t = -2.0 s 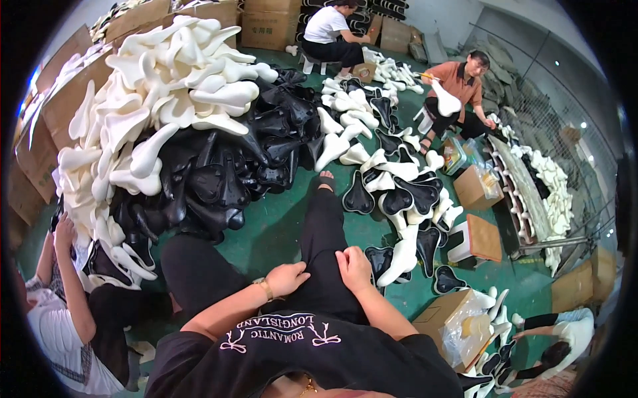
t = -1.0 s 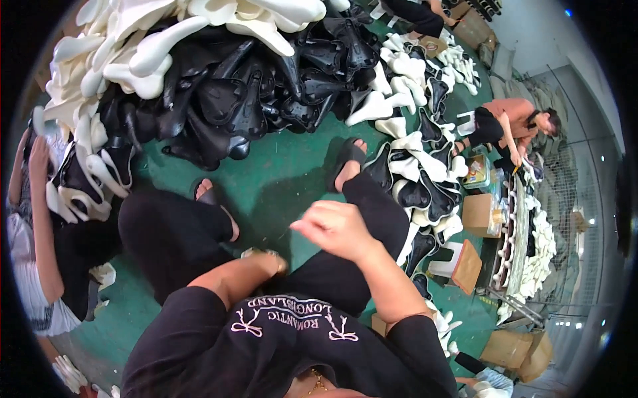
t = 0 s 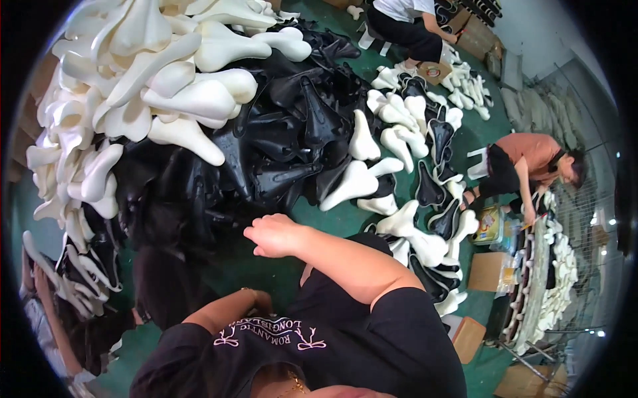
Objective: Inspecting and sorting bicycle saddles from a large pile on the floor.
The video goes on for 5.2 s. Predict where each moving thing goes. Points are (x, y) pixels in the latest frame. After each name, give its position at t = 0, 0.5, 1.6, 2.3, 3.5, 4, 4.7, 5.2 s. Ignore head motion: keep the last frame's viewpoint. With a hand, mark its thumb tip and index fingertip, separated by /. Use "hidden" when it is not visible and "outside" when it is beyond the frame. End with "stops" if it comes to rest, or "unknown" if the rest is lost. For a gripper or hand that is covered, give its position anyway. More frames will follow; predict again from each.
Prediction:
white foam saddle pad: (150, 70) (150, 70) (150, 70) (147, 68) (249, 241) (248, 252) (268, 232) (272, 233)
black plastic saddle shell: (322, 117) (322, 117) (322, 117) (314, 130) (283, 239) (269, 238) (279, 231) (281, 233)
left hand: (269, 316)/(270, 312) (276, 303)/(272, 293) unknown
right hand: (259, 254)/(256, 238) (282, 277)/(272, 256) (315, 198)/(314, 184) (330, 137)/(333, 135) (327, 232)/(324, 226) (313, 230)/(312, 225) (314, 214)/(315, 211) (309, 212)/(311, 208)

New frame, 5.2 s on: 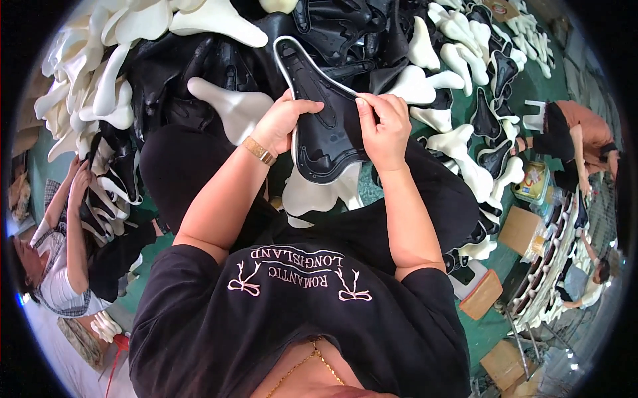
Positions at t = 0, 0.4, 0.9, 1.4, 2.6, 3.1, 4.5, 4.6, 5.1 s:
white foam saddle pad: (313, 119) (311, 104) (300, 92) (278, 70) hidden hidden hidden hidden hidden
black plastic saddle shell: (325, 119) (315, 104) (304, 90) (280, 66) hidden hidden hidden hidden hidden
white foam saddle pad: (307, 194) (307, 194) (307, 194) (307, 194) (307, 194) (307, 112) (320, 97) (313, 93) (299, 123)
black plastic saddle shell: hidden hidden hidden hidden (338, 77) (338, 77) (398, 97) (368, 92) (331, 103)
left hand: (321, 104)/(325, 97) (303, 90)/(306, 80) (271, 63)/(273, 59) (242, 61)/(250, 54) (297, 80)/(298, 75) (319, 105)/(307, 83) (288, 56)/(318, 71) (291, 51)/(322, 65) (296, 60)/(328, 63)
right hand: (362, 101)/(365, 96) (363, 113)/(365, 91) (345, 126)/(336, 116) (418, 106)/(405, 118) (320, 172)/(325, 159) (315, 135)/(308, 124) (431, 108)/(433, 95) (409, 112)/(411, 99) (376, 108)/(378, 96)

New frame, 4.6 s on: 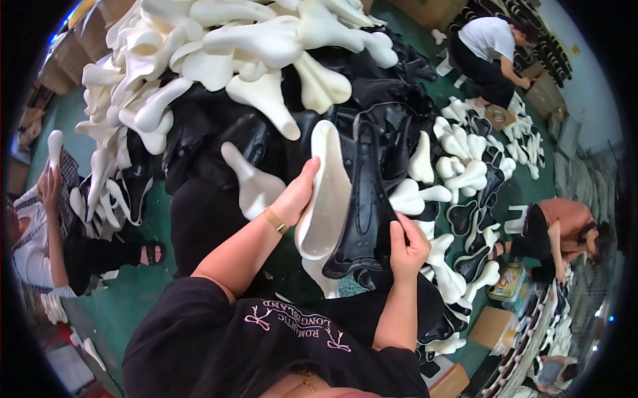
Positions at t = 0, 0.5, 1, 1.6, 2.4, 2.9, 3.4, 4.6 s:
white foam saddle pad: (323, 197) (307, 219) (308, 214) (316, 213) (318, 209) (300, 239) (284, 221) (283, 228)
black plastic saddle shell: (365, 207) (337, 211) (332, 208) (329, 212) (328, 206) (320, 242) (306, 218) (305, 222)
left hand: (313, 156)/(333, 172) (315, 165)/(338, 172) (337, 181)/(334, 165) (329, 191)/(330, 177) (309, 160)/(318, 154) (342, 208)/(341, 191) (311, 171)/(306, 157) (308, 169)/(301, 158)
right hand: (393, 224)/(397, 213) (368, 219)/(372, 209) (362, 211)/(366, 203) (355, 210)/(359, 200) (364, 224)/(356, 207) (360, 155)/(345, 159) (375, 233)/(376, 217) (409, 193)/(406, 203)

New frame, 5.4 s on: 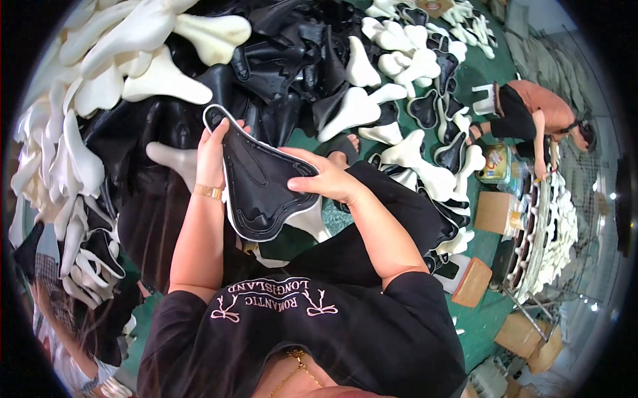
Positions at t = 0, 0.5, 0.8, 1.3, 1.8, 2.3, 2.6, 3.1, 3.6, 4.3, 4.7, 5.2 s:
white foam saddle pad: (255, 183) (357, 99) (404, 68) (404, 68) (404, 68) hidden hidden hidden hidden hidden hidden hidden
black plastic saddle shell: (259, 181) (359, 96) (405, 65) (405, 65) (405, 65) hidden hidden hidden hidden hidden hidden hidden
white foam saddle pad: (309, 220) (309, 220) (297, 209) (258, 212) (251, 205) (272, 177) (273, 172) (296, 194) (262, 173) stops
black plastic saddle shell: (330, 107) (330, 107) (329, 100) (315, 158) (318, 164) (311, 152) (322, 145) (316, 128) (286, 132) stops
white padded saddle: (353, 110) (353, 110) (353, 110) (358, 110) (393, 99) (425, 107) stops
left hand: (224, 120)/(230, 120) (256, 139)/(261, 133) (314, 228)/(319, 222) (278, 234)/(279, 230) (271, 218)/(271, 211) (268, 182)/(267, 169) (273, 173)/(271, 153) (292, 191)/(294, 171) (249, 150)/(258, 147) stops
right hand: (293, 176)/(283, 153) (333, 107)/(341, 103) (318, 121)/(330, 103) (348, 127)/(350, 140) (390, 102)/(389, 109) (338, 149)/(339, 139) (353, 123)/(340, 115) (318, 103)/(321, 88) (345, 118)/(334, 114) (331, 128)/(336, 103) (339, 118)/(340, 101) (351, 107)/(346, 105)

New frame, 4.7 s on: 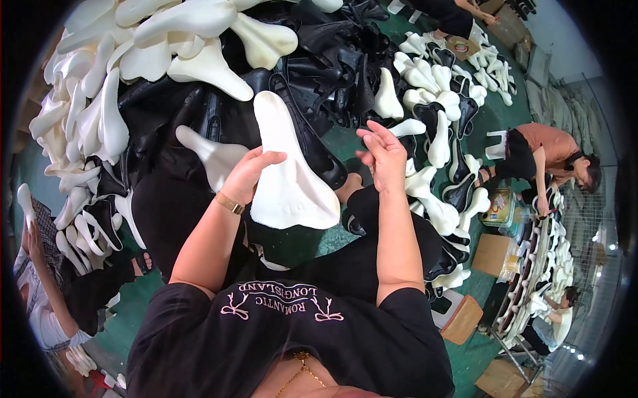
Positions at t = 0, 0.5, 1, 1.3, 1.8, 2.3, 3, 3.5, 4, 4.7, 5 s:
black plastic saddle shell: (315, 144) (315, 145) (313, 144) (316, 147) (317, 148) (315, 147) (318, 150) (319, 153) (317, 153) (321, 157) (321, 157)
left hand: (283, 154)/(288, 152) (283, 155)/(287, 153) (280, 155)/(284, 152) (283, 155)/(287, 153) (283, 157)/(288, 155) (283, 158)/(287, 155) (285, 160)/(290, 158) (285, 161)/(290, 160) (284, 160)/(290, 160) (290, 165)/(296, 160) unknown
right hand: (365, 139)/(368, 124) (376, 132)/(372, 129) (348, 147)/(356, 123) (348, 142)/(351, 132) (356, 135)/(353, 131) (357, 143)/(361, 130) (374, 130)/(363, 122) (353, 141)/(359, 122) (351, 148)/(367, 111) (354, 138)/(360, 126) (372, 137)/(379, 119)

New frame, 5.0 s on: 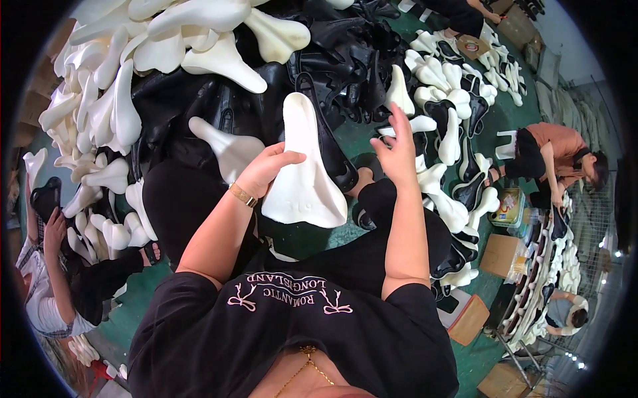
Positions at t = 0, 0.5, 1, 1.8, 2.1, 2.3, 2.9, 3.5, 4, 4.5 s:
white foam saddle pad: (305, 176) (305, 176) (306, 177) (286, 166) (284, 177) (284, 181) (287, 176) (297, 160) (319, 169) hidden
black plastic saddle shell: (333, 149) (334, 149) (334, 149) (320, 165) (313, 164) (310, 167) (306, 167) (303, 159) (326, 166) hidden
right hand: (383, 130)/(390, 113) (370, 141)/(389, 109) (350, 140)/(350, 133) (352, 162)/(353, 149) (344, 158)/(344, 145) (343, 160)/(343, 148) (333, 154)/(333, 147) (338, 154)/(340, 138) (366, 156)/(360, 151) (347, 117)/(350, 106)

